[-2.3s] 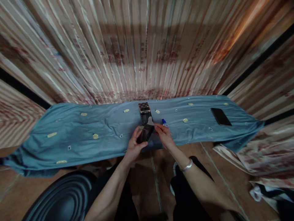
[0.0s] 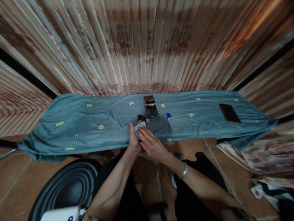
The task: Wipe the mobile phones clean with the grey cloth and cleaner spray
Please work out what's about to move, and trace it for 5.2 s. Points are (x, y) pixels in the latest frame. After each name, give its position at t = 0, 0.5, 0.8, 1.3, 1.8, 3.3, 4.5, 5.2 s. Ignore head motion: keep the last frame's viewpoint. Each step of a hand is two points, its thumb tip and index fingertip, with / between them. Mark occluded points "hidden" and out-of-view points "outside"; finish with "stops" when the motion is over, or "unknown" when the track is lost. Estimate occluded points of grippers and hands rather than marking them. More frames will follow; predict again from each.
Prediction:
black flip phone: (142, 123) (144, 129) (143, 126) (144, 129) hidden (146, 130) (148, 130) (151, 132)
small grey cloth: (140, 128) (146, 118) (148, 117) (147, 120) (143, 128) (150, 124) (153, 123) (151, 120)
left hand: (131, 121)/(145, 126) (141, 124)/(148, 121) (139, 124)/(147, 122) (142, 125)/(146, 123) unknown
right hand: (142, 143)/(136, 132) (142, 138)/(143, 120) (144, 136)/(147, 119) (142, 140)/(144, 123) (140, 148)/(141, 131) (152, 130)/(146, 126) (155, 124)/(150, 123) (154, 123)/(150, 119)

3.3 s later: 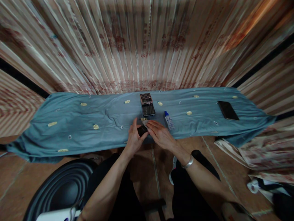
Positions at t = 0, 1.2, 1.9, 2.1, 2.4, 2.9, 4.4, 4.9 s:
black flip phone: (143, 130) (144, 129) (147, 132) (147, 133) (146, 129) (142, 127) (138, 127) (137, 125)
small grey cloth: (146, 123) (150, 123) (147, 119) (148, 121) (151, 120) (148, 121) (140, 134) (141, 133)
left hand: (147, 132)/(136, 118) (148, 134)/(136, 118) (145, 127)/(148, 125) (145, 127)/(150, 127) (140, 125)/(149, 125) (137, 124)/(143, 122) (137, 123)/(139, 124) (132, 121)/(139, 122)
right hand: (148, 130)/(143, 125) (151, 124)/(147, 122) (150, 122)/(146, 118) (151, 122)/(146, 119) (153, 119)/(149, 117) (147, 127)/(147, 117) (144, 134)/(137, 131) (145, 135)/(138, 131)

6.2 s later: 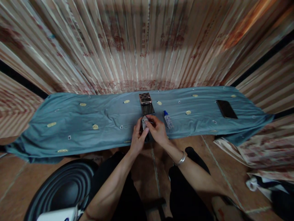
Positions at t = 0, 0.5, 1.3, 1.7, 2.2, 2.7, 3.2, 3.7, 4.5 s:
black flip phone: (144, 129) (144, 130) (140, 133) (136, 126) (133, 126) (138, 125) (144, 134) (145, 133) (142, 129)
small grey cloth: (145, 122) (147, 123) (141, 121) (136, 127) (136, 131) (136, 130) (144, 124) (147, 124) (147, 120)
left hand: (147, 128)/(142, 118) (152, 133)/(143, 118) (137, 124)/(143, 122) (133, 123)/(140, 123) (128, 120)/(134, 122) (131, 122)/(140, 124) (141, 124)/(147, 124) (143, 125)/(146, 126) (136, 123)/(143, 121)
right hand: (146, 121)/(145, 117) (148, 119)/(144, 118) (142, 127)/(141, 116) (136, 139)/(132, 125) (138, 142)/(134, 127) (138, 141)/(133, 127) (146, 128)/(141, 118) (149, 125)/(144, 119) (149, 124)/(145, 117)

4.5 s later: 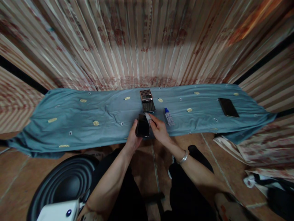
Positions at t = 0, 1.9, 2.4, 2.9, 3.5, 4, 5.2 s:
black flip phone: (143, 126) hidden (140, 127) (142, 130) (145, 133) (141, 127) (145, 135)
small grey cloth: (148, 117) (137, 130) (138, 126) (140, 130) (145, 124) (141, 133) (148, 127)
right hand: (149, 121)/(146, 114) (142, 135)/(136, 129) (142, 131)/(137, 121) (144, 134)/(138, 127) (149, 127)/(143, 119) (146, 134)/(139, 130) (152, 127)/(144, 122)

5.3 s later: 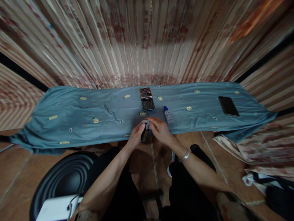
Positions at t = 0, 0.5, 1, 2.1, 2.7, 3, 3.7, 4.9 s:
black flip phone: (145, 133) (141, 127) (136, 124) (137, 126) (134, 124) (137, 125) (143, 127) (136, 126)
small grey cloth: (146, 123) (148, 122) (141, 122) (138, 132) (144, 129) (146, 128) (150, 124) (138, 127)
left hand: (145, 123)/(148, 123) (138, 118)/(143, 119) (130, 118)/(137, 117) (133, 121)/(138, 123) (128, 119)/(136, 117) (131, 120)/(138, 118) (137, 121)/(143, 121) (134, 123)/(135, 119)
right hand: (150, 123)/(143, 120) (149, 120)/(144, 117) (146, 126)/(139, 119) (143, 134)/(137, 129) (146, 128)/(140, 125) (145, 126)/(143, 128) (148, 122)/(149, 124) (139, 142)/(134, 128)

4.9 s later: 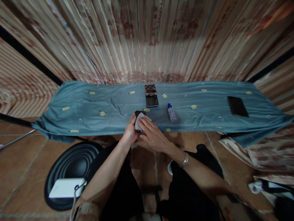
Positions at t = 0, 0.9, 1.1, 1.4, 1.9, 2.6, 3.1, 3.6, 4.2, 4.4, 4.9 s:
black flip phone: (139, 120) (136, 118) (135, 118) (142, 124) (141, 127) (141, 125) (144, 124) (154, 128) (152, 128) stops
small grey cloth: (141, 120) (137, 125) (139, 122) (144, 116) (143, 117) (142, 117) (148, 116) (170, 118) (160, 105) (154, 110) (157, 106)
left hand: (137, 117)/(138, 113) (132, 114)/(135, 110) (132, 113)/(135, 110) (138, 117)/(140, 112) (140, 118)/(142, 114) (136, 117)/(139, 113) (139, 117)/(143, 114) (152, 123)/(152, 118) (150, 122)/(152, 119) (147, 121)/(149, 117) (147, 122)/(149, 118)
right hand: (140, 135)/(137, 121) (136, 145)/(135, 125) (139, 139)/(138, 122) (143, 130)/(143, 115) (142, 128)/(141, 112) (139, 135)/(140, 117) (151, 120)/(145, 114) (168, 104)/(168, 109) (161, 112)/(156, 105) (153, 119)/(147, 111) (160, 114)/(153, 107)

